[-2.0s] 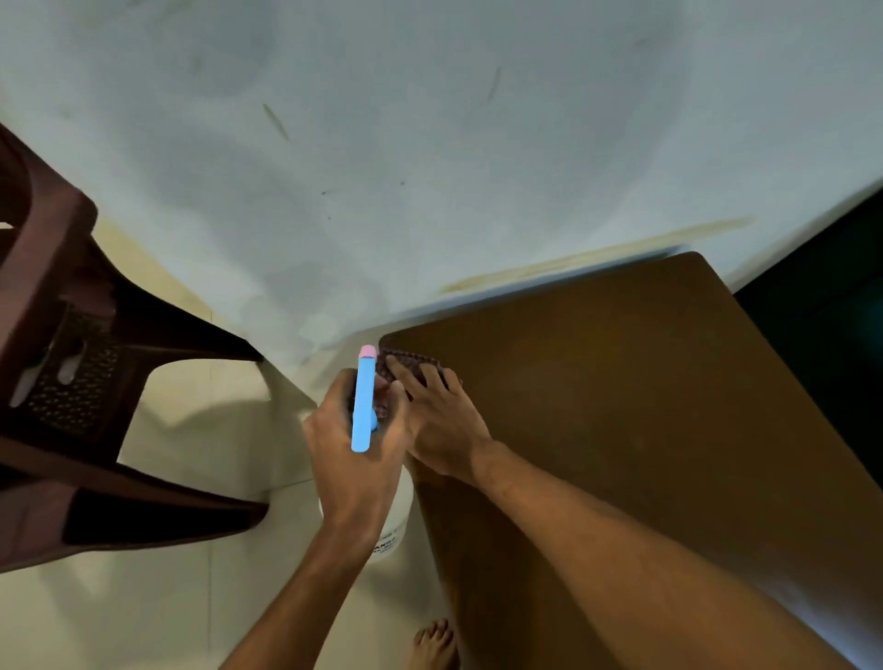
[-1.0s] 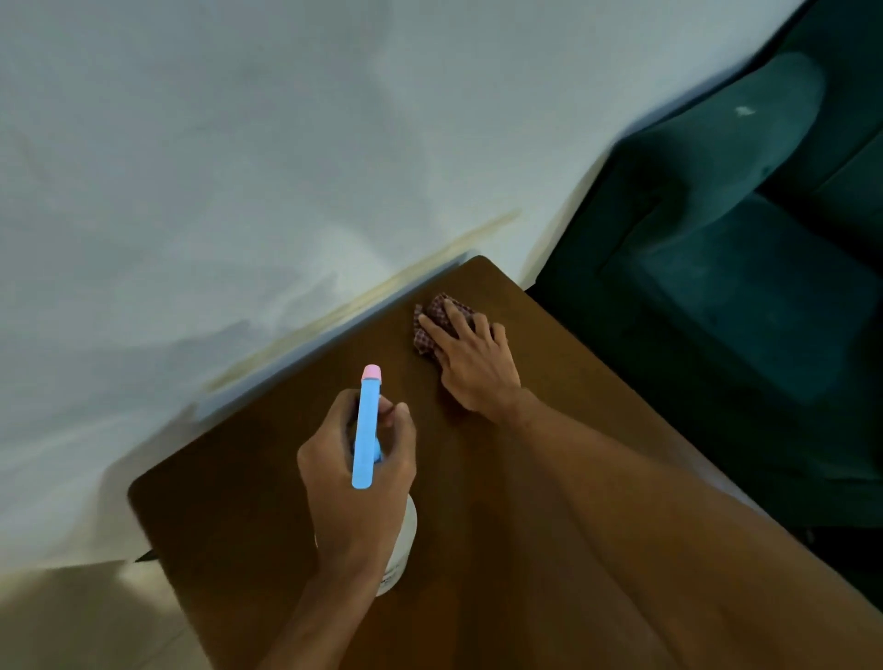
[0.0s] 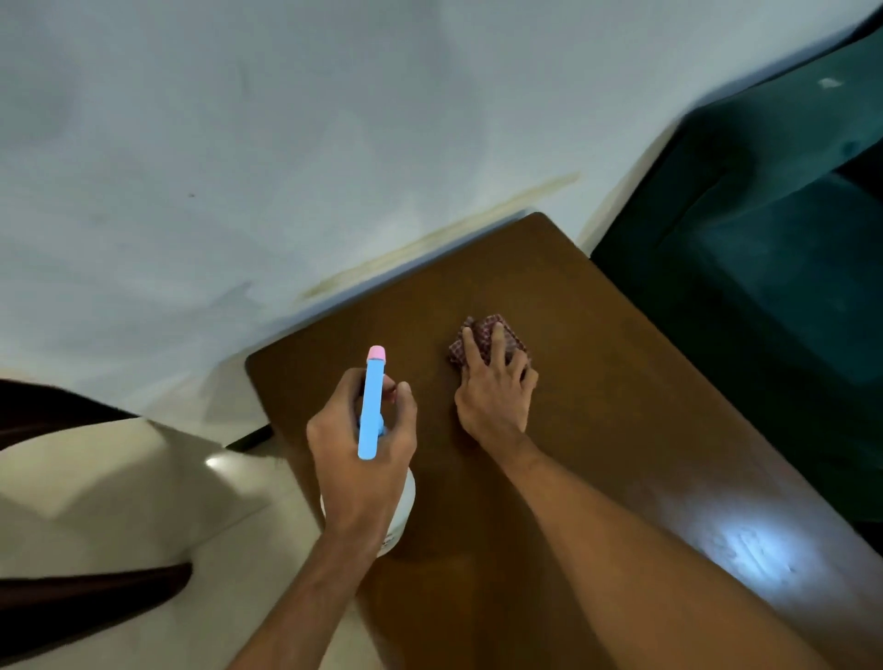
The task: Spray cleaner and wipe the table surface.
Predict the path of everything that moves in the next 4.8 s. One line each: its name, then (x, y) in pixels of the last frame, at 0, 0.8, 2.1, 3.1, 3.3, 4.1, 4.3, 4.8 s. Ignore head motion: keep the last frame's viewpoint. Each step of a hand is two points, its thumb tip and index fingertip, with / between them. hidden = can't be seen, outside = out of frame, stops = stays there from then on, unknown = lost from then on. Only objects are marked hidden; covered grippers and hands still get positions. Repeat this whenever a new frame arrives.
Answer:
white spray bottle with blue and pink trigger: (371, 467) (351, 599) (397, 393) outside outside outside outside outside
maroon checkered cloth: (486, 343) (427, 476) (449, 320) (638, 455) (527, 487) (531, 392) (559, 386) (458, 456)
left hand: (411, 385)/(396, 387) (388, 492)/(373, 491) (437, 324)/(420, 321) (606, 621)/(593, 622) outside (421, 627)/(398, 634) (403, 596)/(385, 575) (454, 604)/(432, 589)
right hand: (466, 369)/(472, 325) (433, 520)/(398, 476) (424, 361)/(422, 318) (621, 481)/(621, 435) (507, 521)/(500, 468) (522, 412)/(520, 374) (545, 407)/(549, 369) (467, 487)/(441, 447)

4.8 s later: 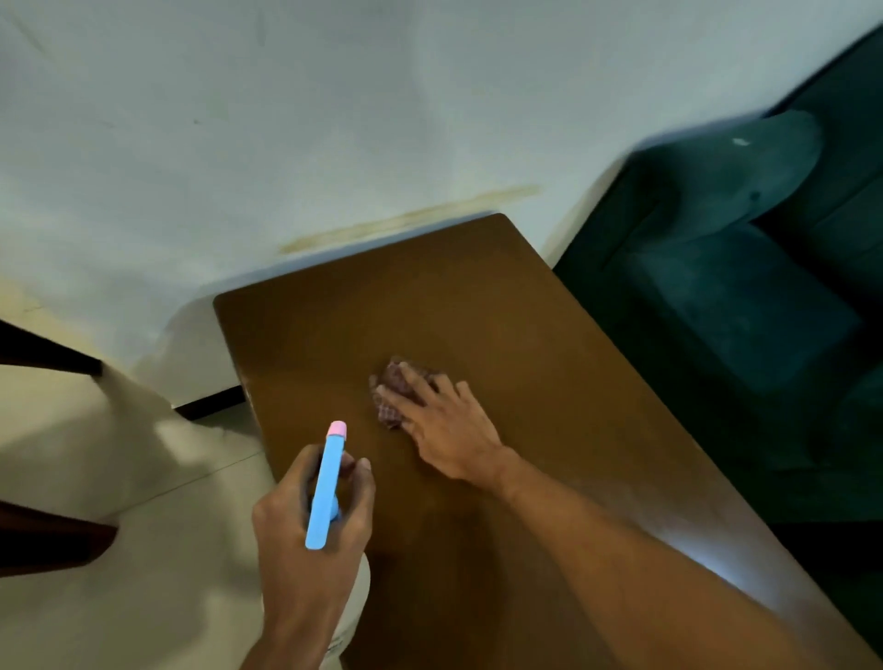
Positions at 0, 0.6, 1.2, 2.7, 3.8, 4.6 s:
white spray bottle with blue and pink trigger: (323, 560) (536, 561) outside outside outside outside
maroon checkered cloth: (400, 392) (655, 410) (405, 492) (466, 595) (798, 578) (652, 449)
left hand: (375, 465)/(358, 457) (574, 484)/(566, 483) (388, 582)/(367, 578) (429, 662)/outside (744, 654)/(738, 666) (707, 620)/(687, 616)
right hand: (405, 419)/(386, 383) (637, 423)/(646, 395) (380, 535)/(378, 479) (446, 651)/(441, 579) (779, 600)/(785, 558) (642, 473)/(635, 434)

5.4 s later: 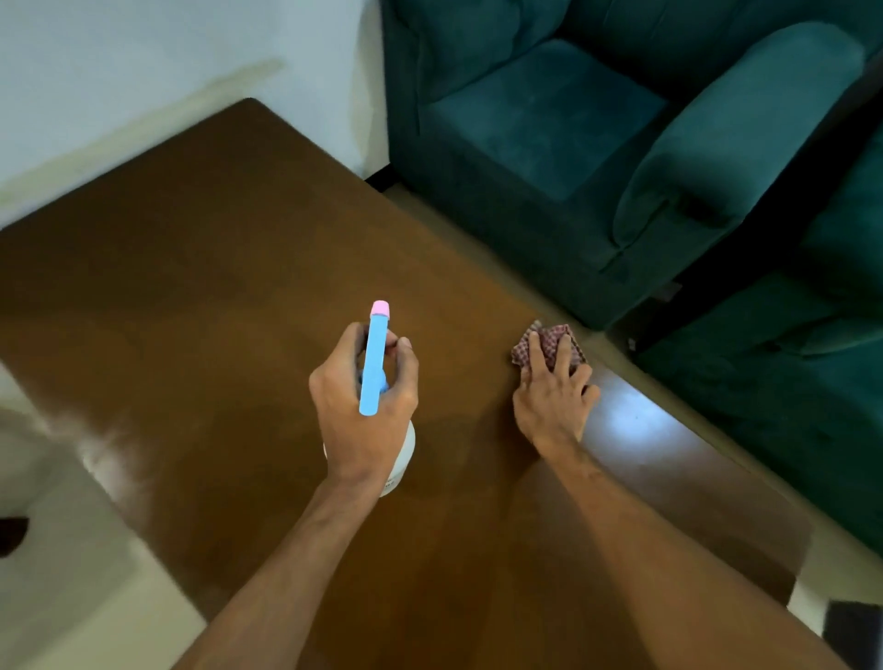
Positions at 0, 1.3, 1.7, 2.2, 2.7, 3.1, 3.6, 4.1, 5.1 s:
white spray bottle with blue and pink trigger: (373, 417) (382, 667) (452, 586) (505, 526) (424, 532) (425, 595) outside (284, 650) (57, 609)
maroon checkered cloth: (546, 348) (604, 430) (590, 410) (749, 501) (575, 476) (566, 577) outside (388, 633) (269, 570)
left hand: (409, 337)/(398, 341) (429, 578)/(415, 580) (509, 507)/(497, 511) (580, 468)/(569, 466) (502, 486)/(487, 484) (511, 551)/(496, 552) (520, 644)/(505, 636) (365, 620)/(352, 608) (103, 557)/(89, 546)
right hand: (528, 371)/(538, 334) (593, 456)/(592, 412) (572, 434)/(576, 390) (721, 506)/(743, 475) (543, 494)/(567, 450) (548, 614)/(550, 558) outside/(643, 661) (343, 661)/(359, 596) (222, 601)/(262, 535)

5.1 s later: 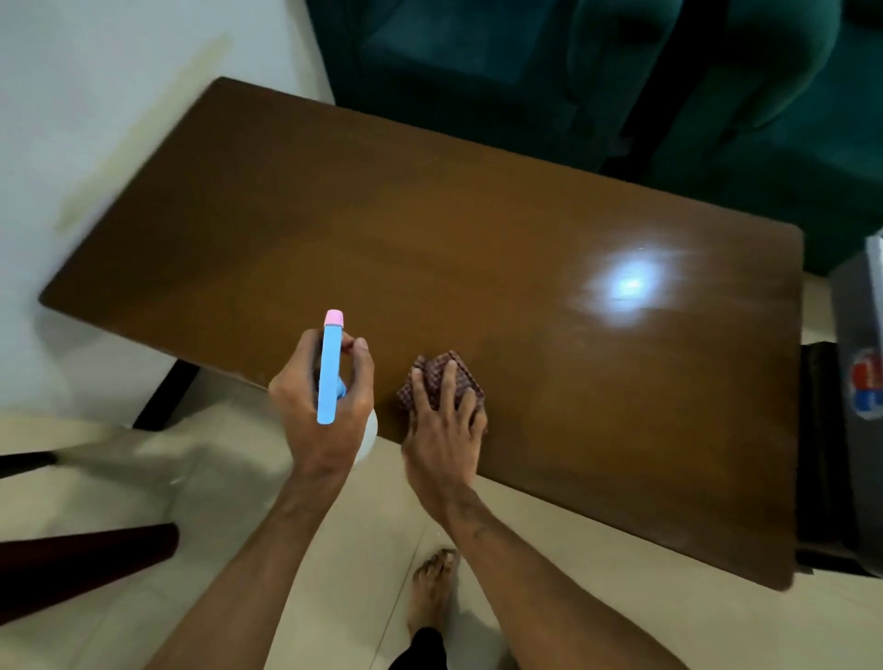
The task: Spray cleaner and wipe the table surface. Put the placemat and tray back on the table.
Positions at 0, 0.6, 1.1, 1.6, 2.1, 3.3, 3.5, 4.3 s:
white spray bottle with blue and pink trigger: (337, 409) (374, 425) (579, 448) (658, 446) (647, 450) (646, 440) stops
maroon checkered cloth: (440, 387) (462, 442) (701, 500) (735, 480) (731, 480) (746, 482) stops
white placemat with gold floral pattern: (878, 297) (878, 297) (878, 297) (878, 297) (878, 297) outside outside (673, 235)
left hand: (366, 340)/(351, 341) (407, 355)/(395, 357) (655, 391)/(637, 391) (740, 416)/(731, 408) (733, 476)/(692, 386) outside outside (663, 179)/(676, 147)
right hand: (416, 421)/(424, 366) (476, 495)/(444, 436) (703, 546)/(716, 488) (738, 506)/(758, 467) (756, 500)/(794, 465) outside outside outside

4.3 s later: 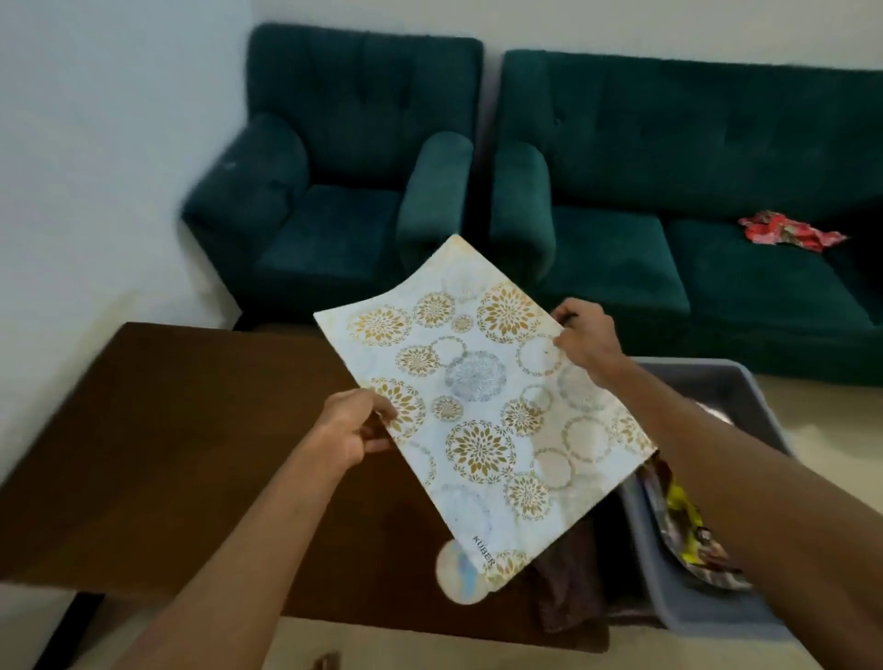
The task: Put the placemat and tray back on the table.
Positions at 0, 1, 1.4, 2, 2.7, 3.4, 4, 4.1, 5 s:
white placemat with gold floral pattern: (477, 394) (313, 458) (309, 451) stops
oval tray with cups and yellow snack packets: hidden hidden hidden (634, 469) (732, 490) (719, 487) (529, 394) (452, 384) (125, 438)
left hand: (393, 425)/(393, 411) (272, 475)/(269, 438) (261, 468)/(272, 432) (381, 413)/(378, 380) (674, 472)/(676, 472) (659, 462)/(652, 451) (478, 361)/(473, 357) (400, 349)/(399, 348) (87, 417)/(87, 417)
right hand: (567, 343)/(549, 328) (330, 435)/(336, 406) (327, 456)/(342, 426) (414, 398)/(445, 375) (784, 489)/(787, 477) (757, 485)/(757, 483) (584, 397)/(587, 388) (509, 385)/(511, 377) (179, 433)/(187, 428)

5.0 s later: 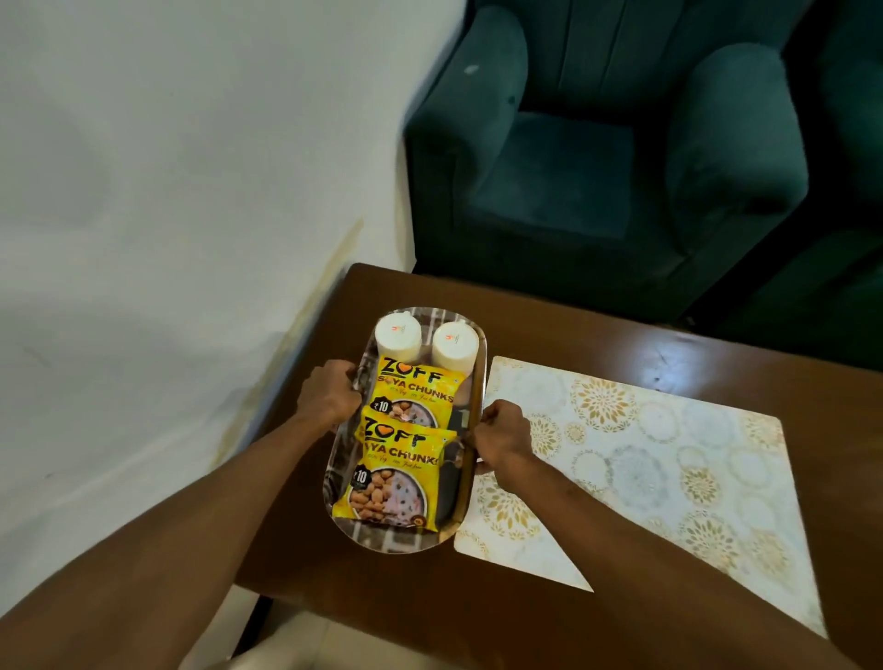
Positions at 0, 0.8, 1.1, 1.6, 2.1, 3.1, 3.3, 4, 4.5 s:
oval tray with cups and yellow snack packets: (407, 428) (382, 442) (382, 442) (391, 425) stops
left hand: (357, 391)/(361, 392) (333, 416)/(339, 396) (332, 417)/(337, 401) (395, 376)/(395, 337) outside outside outside outside unknown
right hand: (467, 429)/(476, 423) (432, 448)/(443, 440) (429, 451)/(442, 443) (520, 411)/(540, 378) outside outside outside outside unknown

